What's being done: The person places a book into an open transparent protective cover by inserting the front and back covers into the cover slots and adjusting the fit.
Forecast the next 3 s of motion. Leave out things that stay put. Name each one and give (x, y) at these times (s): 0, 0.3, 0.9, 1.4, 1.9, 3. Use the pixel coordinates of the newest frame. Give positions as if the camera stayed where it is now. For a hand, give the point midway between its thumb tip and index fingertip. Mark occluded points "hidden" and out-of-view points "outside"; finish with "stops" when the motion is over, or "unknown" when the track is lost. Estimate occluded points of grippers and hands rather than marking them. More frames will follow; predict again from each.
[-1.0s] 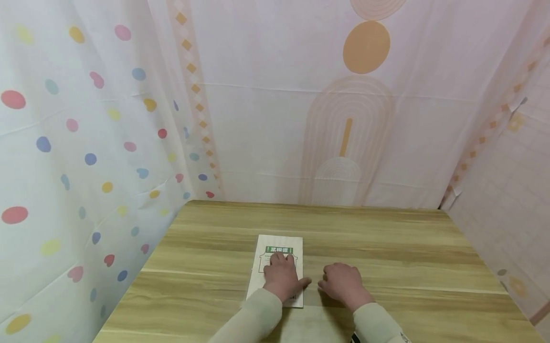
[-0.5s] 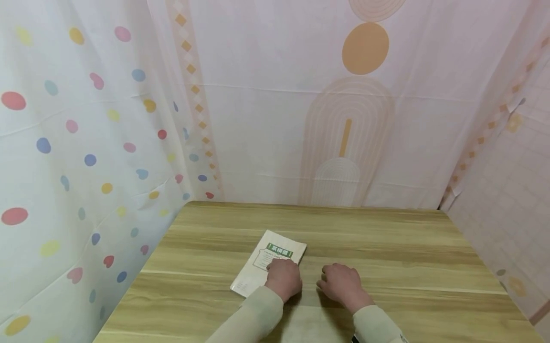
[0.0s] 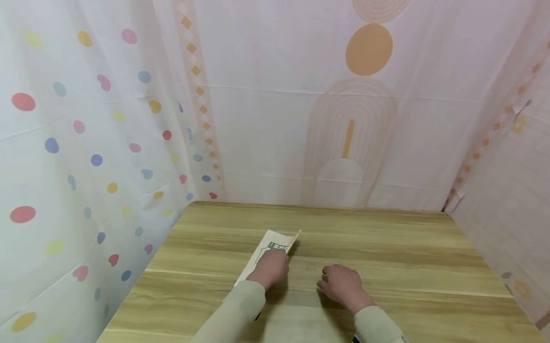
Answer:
illustrated paperback book: (267, 259) (275, 258) (288, 266) (307, 256) (312, 260) hidden
left hand: (272, 264) (274, 258) (281, 251) (284, 236) (278, 250) unknown
right hand: (309, 278) (309, 277) (305, 263) (314, 248) (331, 246) unknown

